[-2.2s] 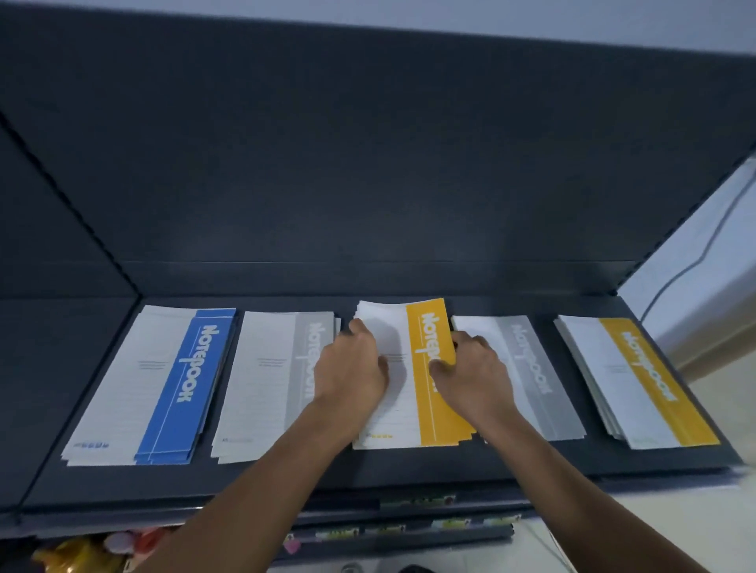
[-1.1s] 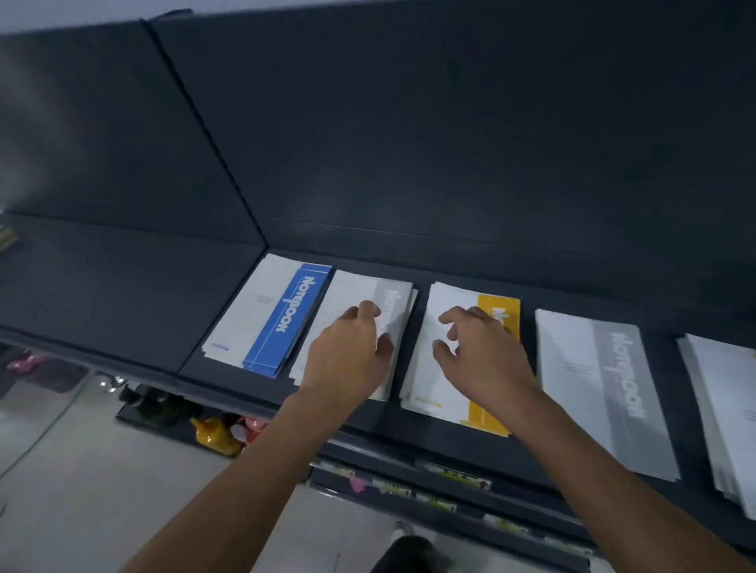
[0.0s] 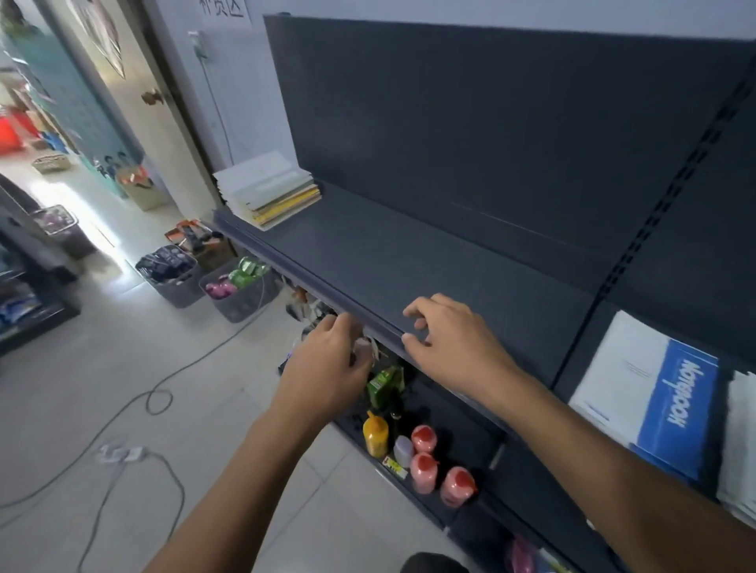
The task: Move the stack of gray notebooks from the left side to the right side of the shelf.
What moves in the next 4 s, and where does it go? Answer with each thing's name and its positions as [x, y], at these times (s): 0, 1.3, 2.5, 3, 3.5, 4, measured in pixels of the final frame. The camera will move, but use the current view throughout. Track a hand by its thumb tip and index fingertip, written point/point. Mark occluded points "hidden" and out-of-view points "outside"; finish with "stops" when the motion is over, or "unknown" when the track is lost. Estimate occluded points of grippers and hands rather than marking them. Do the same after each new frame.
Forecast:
left hand: [366, 343]/[362, 326] [238, 165]/[243, 160] [248, 164]/[250, 165] [241, 162]/[241, 164] [245, 156]/[246, 156] [269, 160]/[280, 150]
right hand: [404, 329]/[403, 310] [272, 182]/[279, 180] [265, 177]/[262, 184] [262, 183]/[273, 189] [257, 169]/[270, 177] [276, 184]/[277, 188]

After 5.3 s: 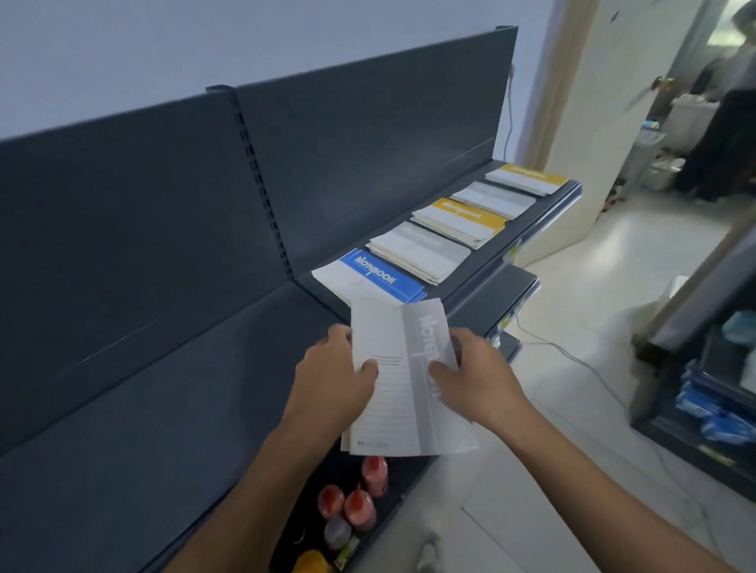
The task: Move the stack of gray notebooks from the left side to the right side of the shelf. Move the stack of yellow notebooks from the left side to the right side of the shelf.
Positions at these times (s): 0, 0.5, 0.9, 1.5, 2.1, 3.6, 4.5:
stack of gray-and-white notebooks: [404, 378] [522, 273] [581, 227] [575, 184] [522, 181] [511, 174] hidden
left hand: [373, 354]/[358, 332] [494, 258]/[478, 246] [550, 220]/[536, 210] [547, 181]/[530, 177] [502, 184]/[484, 181] [470, 213]/[454, 212] [345, 458]/[318, 472]
right hand: [436, 361]/[436, 342] [544, 266]/[545, 253] [596, 224]/[591, 213] [583, 184]/[573, 176] [524, 179]/[511, 173] [471, 203]/[455, 201] [344, 396]/[315, 396]

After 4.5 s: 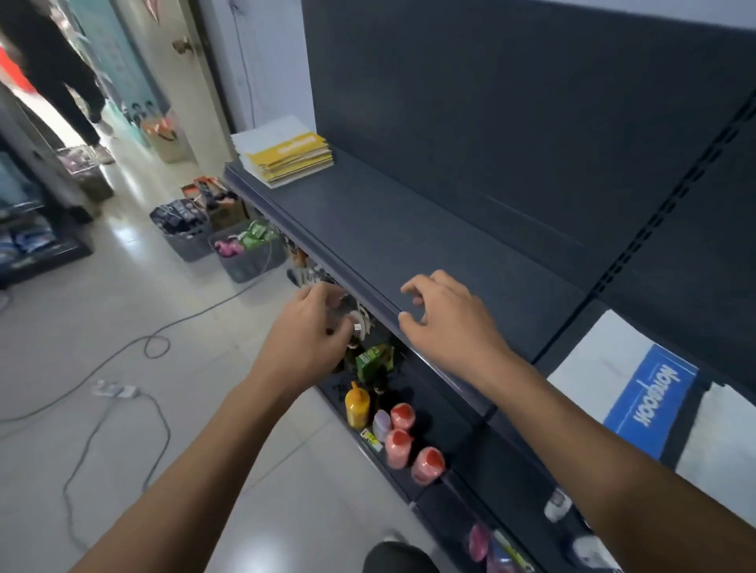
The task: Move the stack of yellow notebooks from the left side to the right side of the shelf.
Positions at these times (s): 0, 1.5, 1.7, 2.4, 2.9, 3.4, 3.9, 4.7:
stack of yellow-and-white notebooks: [279, 142] [279, 142] [279, 142] [274, 146] [266, 143] [268, 136] [281, 142] [352, 225]
left hand: [349, 314]/[344, 298] [243, 118]/[247, 116] [263, 122]/[265, 119] [271, 131]/[275, 124] [261, 126]/[261, 127] [262, 116]/[270, 115] [283, 118]/[294, 109] [360, 192]/[370, 179]
right hand: [401, 308]/[402, 287] [270, 146]/[281, 145] [282, 140]/[298, 141] [283, 143]/[291, 152] [274, 142]/[288, 147] [276, 135]/[293, 144] [293, 138]/[302, 142] [367, 229]/[388, 241]

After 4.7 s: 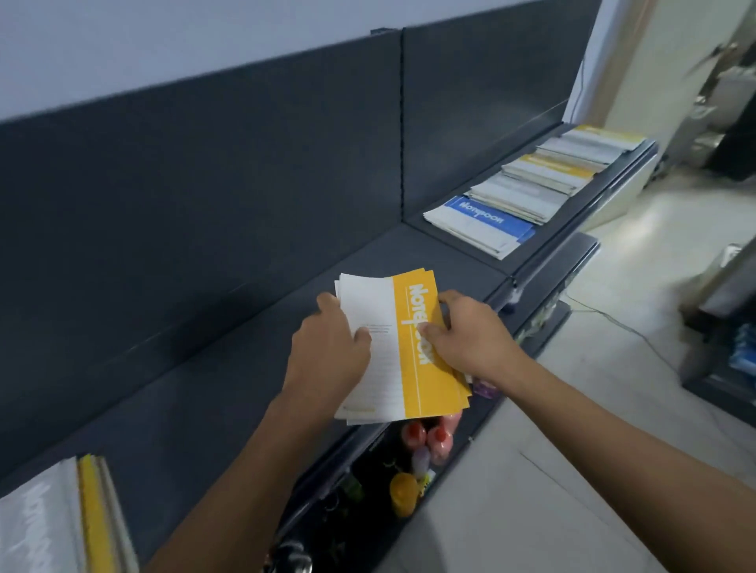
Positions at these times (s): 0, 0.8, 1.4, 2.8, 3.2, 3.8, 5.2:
stack of yellow-and-white notebooks: [396, 347] [584, 256] [651, 197] [648, 128] [622, 127] [608, 139] hidden
left hand: [362, 323]/[341, 309] [565, 231]/[546, 216] [638, 174]/[617, 163] [636, 117]/[618, 116] [612, 119]/[597, 120] [603, 129]/[591, 130] [531, 261]/[513, 265]
right hand: [421, 320]/[431, 304] [613, 238]/[617, 237] [680, 180]/[680, 179] [663, 117]/[654, 115] [633, 116]/[622, 116] [613, 128]/[603, 126] [530, 235]/[503, 230]

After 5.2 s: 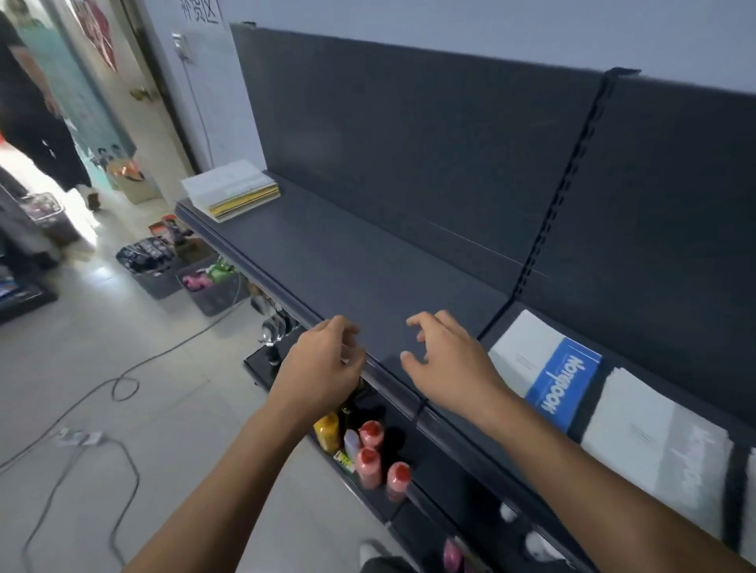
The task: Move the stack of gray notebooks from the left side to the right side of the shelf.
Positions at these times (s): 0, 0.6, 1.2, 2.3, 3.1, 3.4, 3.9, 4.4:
stack of gray-and-white notebooks: [227, 184] [227, 184] [227, 184] [226, 185] [219, 184] [220, 178] [221, 184] [241, 211]
left hand: [361, 344]/[358, 329] [221, 248]/[223, 242] [163, 196]/[168, 193] [220, 170]/[219, 167] [208, 170]/[209, 171] [209, 164]/[215, 159] [221, 158]/[229, 160] [247, 184]/[248, 182]
right hand: [403, 346]/[407, 318] [254, 247]/[260, 236] [193, 201]/[205, 193] [229, 189]/[233, 194] [221, 184]/[233, 190] [222, 177]/[234, 186] [227, 183]/[224, 187] [239, 210]/[252, 217]

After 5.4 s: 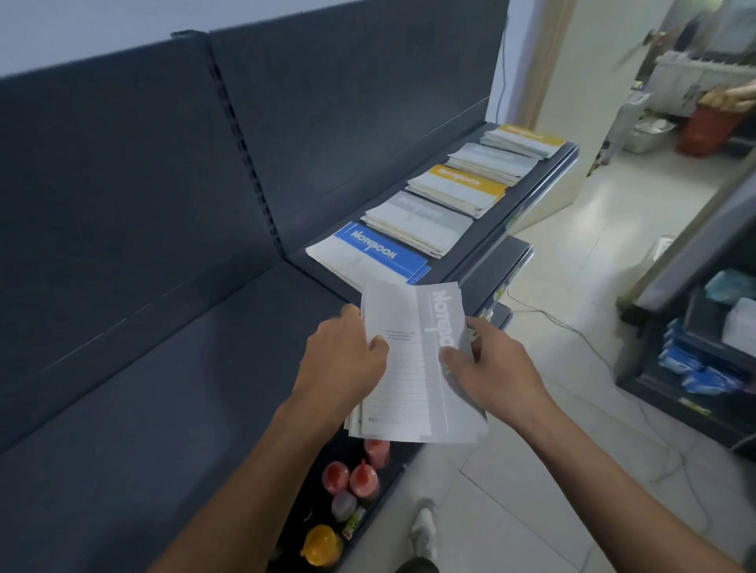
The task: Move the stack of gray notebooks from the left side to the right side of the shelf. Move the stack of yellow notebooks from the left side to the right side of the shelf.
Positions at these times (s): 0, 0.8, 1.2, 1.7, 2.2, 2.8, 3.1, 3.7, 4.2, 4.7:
stack of gray-and-white notebooks: [416, 362] [498, 251] [489, 235] [445, 220] [423, 220] [421, 224] [424, 221] [420, 215] [420, 215] hidden
left hand: [379, 330]/[365, 319] [481, 222]/[466, 222] [472, 214]/[459, 219] [426, 209]/[416, 215] [402, 208]/[389, 212] [400, 208]/[383, 211] [401, 208]/[388, 212] [391, 228]/[373, 229] [343, 324]/[321, 326] outside
right hand: [450, 345]/[450, 327] [532, 233]/[524, 224] [514, 210]/[499, 202] [460, 194]/[446, 185] [433, 193]/[424, 184] [427, 195]/[421, 186] [427, 190]/[419, 180] [406, 214]/[391, 211] [353, 292]/[332, 294] [161, 564]/[132, 572]

